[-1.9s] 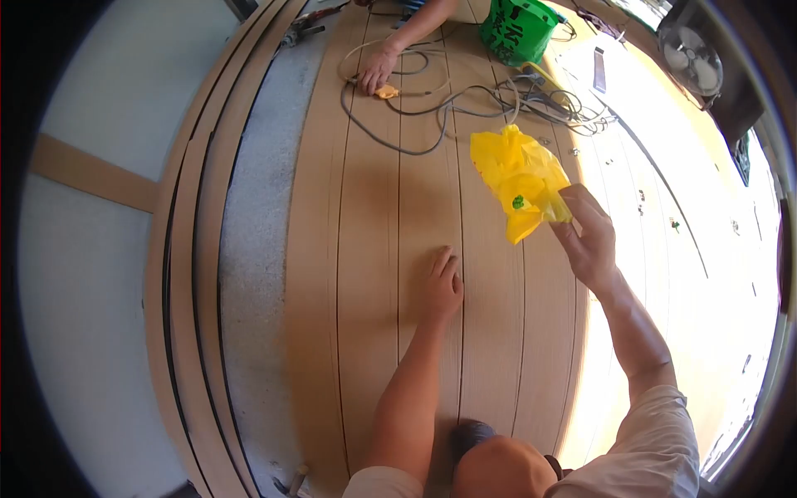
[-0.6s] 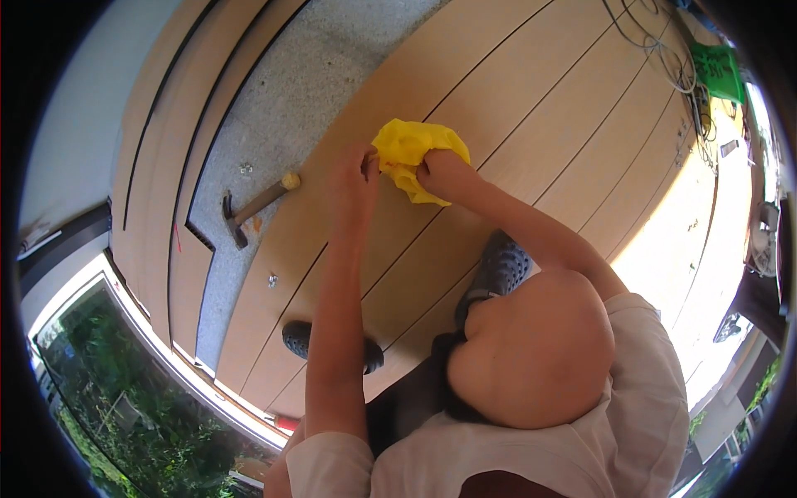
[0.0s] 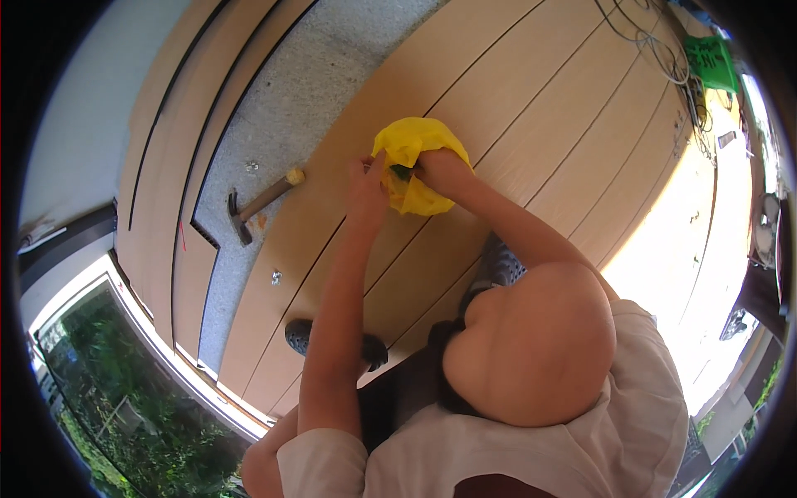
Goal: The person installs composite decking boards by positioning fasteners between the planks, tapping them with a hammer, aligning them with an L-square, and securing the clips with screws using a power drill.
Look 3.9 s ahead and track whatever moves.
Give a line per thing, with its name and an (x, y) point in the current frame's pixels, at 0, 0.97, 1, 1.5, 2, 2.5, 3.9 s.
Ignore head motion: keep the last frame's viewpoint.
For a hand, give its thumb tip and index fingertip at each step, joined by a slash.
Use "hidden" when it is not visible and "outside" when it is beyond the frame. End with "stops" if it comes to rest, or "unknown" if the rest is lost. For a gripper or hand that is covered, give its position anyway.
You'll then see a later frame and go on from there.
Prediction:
yellow plastic bag: (418, 162) (400, 166) stops
block of green wall plugs: (401, 172) (428, 235) (419, 239) (307, 268) (275, 283) (272, 281) (261, 328)
left hand: (377, 184)/(383, 151) (334, 221)/(352, 183) (333, 232)/(350, 193) (320, 283)/(321, 260) (274, 282)/(282, 270) (273, 280)/(280, 266) (262, 314)/(259, 311)
right hand: (412, 172)/(409, 162) (440, 257)/(450, 219) (433, 259)/(441, 220) (310, 277)/(315, 257) (291, 289)/(291, 272) (285, 283)/(284, 268) (257, 265)/(261, 259)

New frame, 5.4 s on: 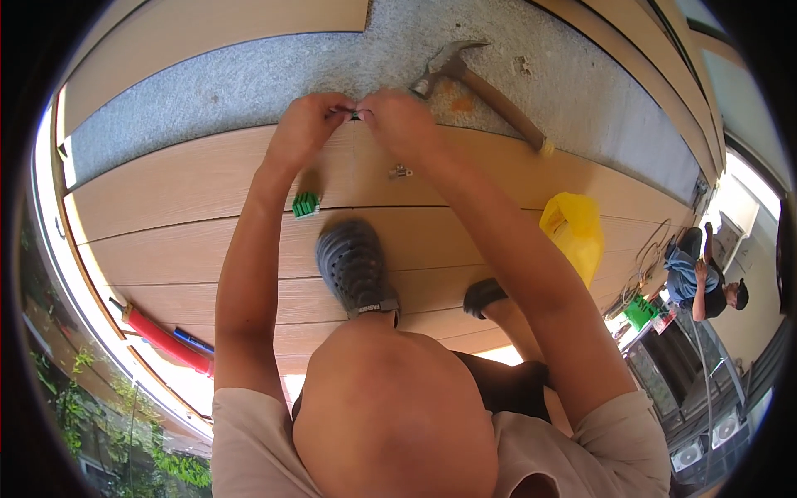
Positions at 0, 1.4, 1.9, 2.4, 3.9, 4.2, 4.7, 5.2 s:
claw hammer: (483, 90) (483, 90) (483, 86) (463, 118) (395, 153) (399, 151) (385, 140) (507, 82)
left hand: (343, 114)/(348, 104) (364, 113)/(362, 110) (349, 114)/(355, 108) (346, 113)/(352, 110) (327, 126)/(331, 116) (353, 186)/(365, 167) (348, 193)/(361, 160) (138, 280)/(132, 277)
right hand: (363, 113)/(364, 113) (376, 107)/(381, 105) (473, 89)/(484, 66) (451, 135)/(463, 119) (372, 168)/(389, 161) (380, 172)/(394, 166) (383, 158)/(405, 139) (502, 100)/(513, 85)

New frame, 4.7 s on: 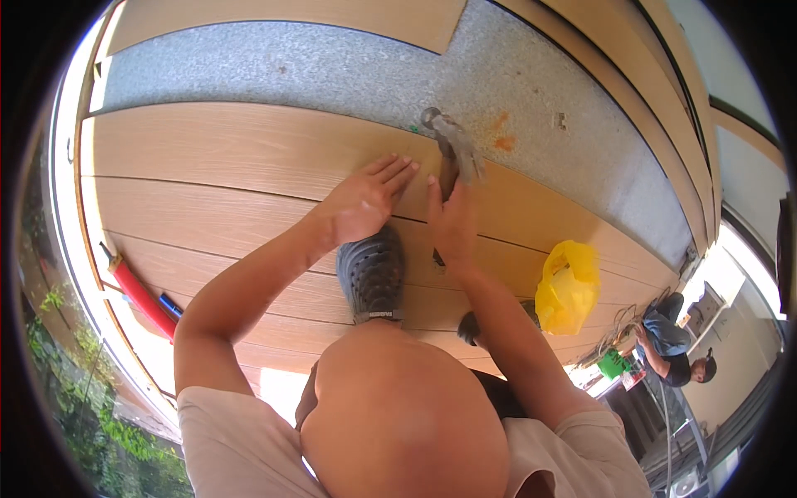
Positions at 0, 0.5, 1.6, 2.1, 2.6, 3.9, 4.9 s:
claw hammer: (451, 162) (560, 146) (521, 158) (554, 178) (521, 190) (460, 181) (473, 180)
metal L-square: hidden (118, 313) (141, 307) (148, 304) (141, 325) (407, 144) (409, 145)
left hand: (403, 199)/(424, 173) (157, 216)/(151, 211) (155, 285)/(155, 283) (159, 298)/(154, 300) (152, 307)/(145, 295) (397, 123)/(400, 115) (395, 119)/(400, 112)
right hand: (447, 177)/(468, 166) (555, 156)/(565, 146) (508, 178)/(522, 172) (519, 197)/(533, 186) (505, 177)/(503, 187) (442, 194)/(458, 185) (450, 187)/(467, 176)

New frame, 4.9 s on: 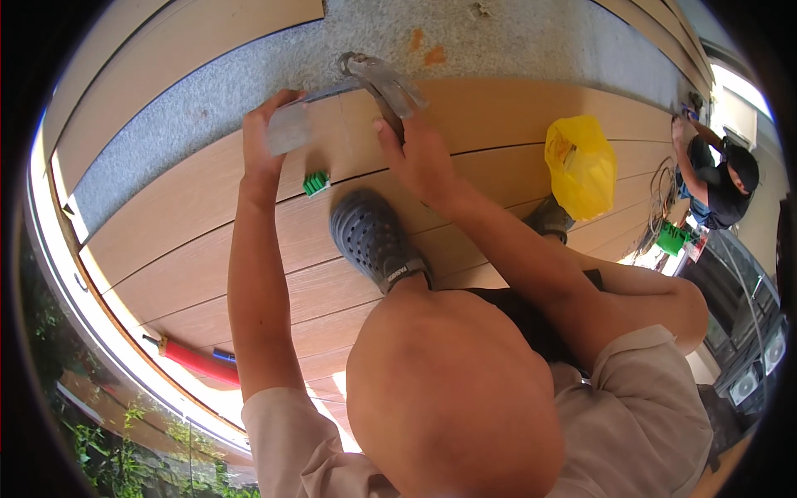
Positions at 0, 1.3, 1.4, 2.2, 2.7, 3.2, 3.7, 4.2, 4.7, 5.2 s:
claw hammer: (390, 106) (390, 104) (380, 106) (374, 106) (378, 105) (384, 106) (371, 102) (380, 89) (453, 33) (436, 25)
metal L-square: (296, 115) (295, 113) (293, 114) (283, 117) (285, 113) (266, 123) (276, 118) (275, 121) (266, 117) (275, 111)
left hand: (301, 102)/(302, 94) (304, 101)/(300, 95) (305, 103)/(301, 96) (302, 103)/(301, 94) (305, 101)/(301, 92) (296, 100)/(296, 93) (299, 100)/(296, 96) (298, 101)/(296, 97) (284, 94)/(282, 87) (283, 94)/(279, 88)
right hand: (377, 126)/(389, 107) (378, 125)/(387, 113) (378, 122)/(388, 112) (375, 123)/(385, 110) (380, 127)/(388, 111) (382, 131)/(388, 111) (373, 130)/(384, 118) (383, 115)/(392, 105) (453, 48)/(457, 28) (400, 91)/(390, 71)

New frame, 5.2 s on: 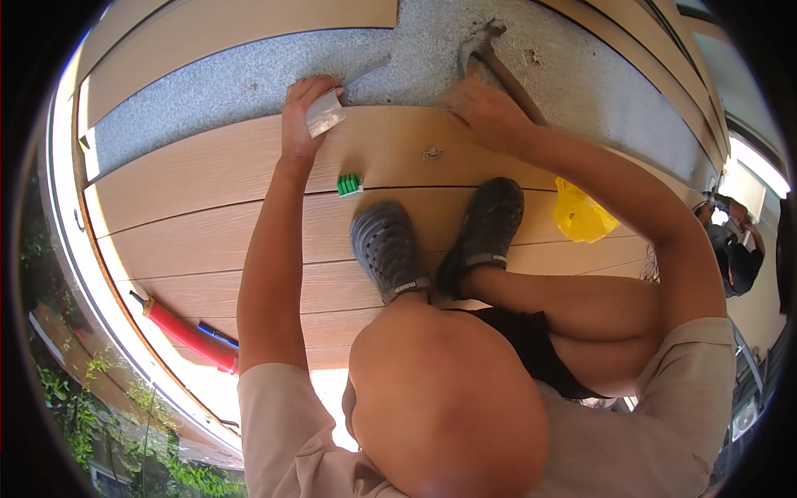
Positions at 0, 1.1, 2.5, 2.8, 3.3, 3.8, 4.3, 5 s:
block of green wall plugs: (350, 186) (179, 293) hidden (158, 256) stops
metal L-square: (330, 105) (142, 343) (175, 257) (167, 254) (172, 260) (168, 261) (105, 215) (99, 172)
single green wall plug: hidden hidden (141, 164) (116, 163) hidden hidden hidden (113, 165)
left hand: (342, 90)/(339, 83) (126, 299)/(126, 276) (145, 230)/(138, 221) (145, 223)/(140, 216) (145, 224)/(141, 219) (141, 224)/(137, 218) (97, 190)/(97, 184) (94, 178)/(97, 174)
right hand: (452, 118)/(447, 97) (194, 286)/(175, 280) (148, 156)/(148, 152) (119, 155)/(119, 153) (124, 161)/(127, 159) (124, 162)/(122, 164) (125, 159)/(112, 153) (123, 157)/(114, 150)

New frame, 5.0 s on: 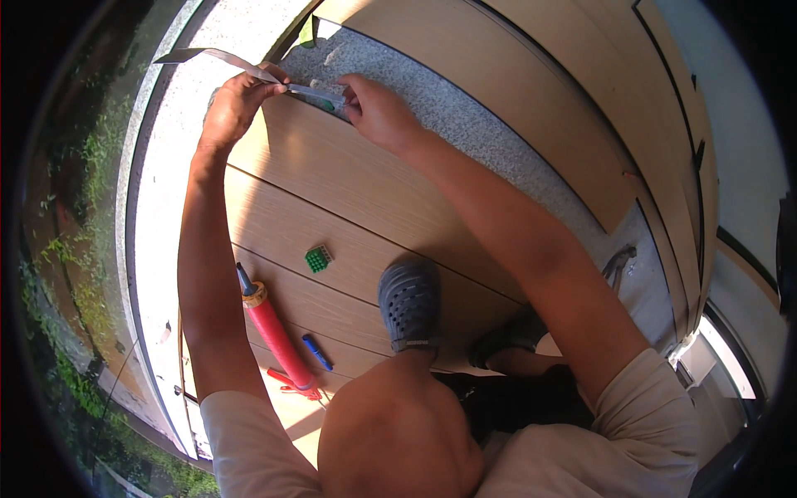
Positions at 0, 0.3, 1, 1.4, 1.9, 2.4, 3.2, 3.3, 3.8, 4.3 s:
metal L-square: (255, 71) (311, 52) (430, 88) (421, 86) (453, 172) (445, 138) (422, 124) (442, 119) (441, 129) (441, 129)
left hand: (282, 86)/(284, 83) (316, 76)/(316, 67) (326, 101)/(321, 102) (325, 105)/(323, 110) (329, 105)/(326, 101) (336, 107)/(333, 104) (326, 106)/(327, 99) (327, 105)/(328, 99) (316, 106)/(309, 106) (318, 106)/(313, 109)
right hand: (345, 108)/(337, 85) (366, 104)/(362, 92) (454, 149)/(455, 138) (450, 150)/(451, 141) (468, 103)/(457, 98) (435, 127)/(410, 98) (393, 136)/(398, 131) (404, 138)/(411, 133) (578, 231)/(581, 237) (609, 287)/(612, 274)

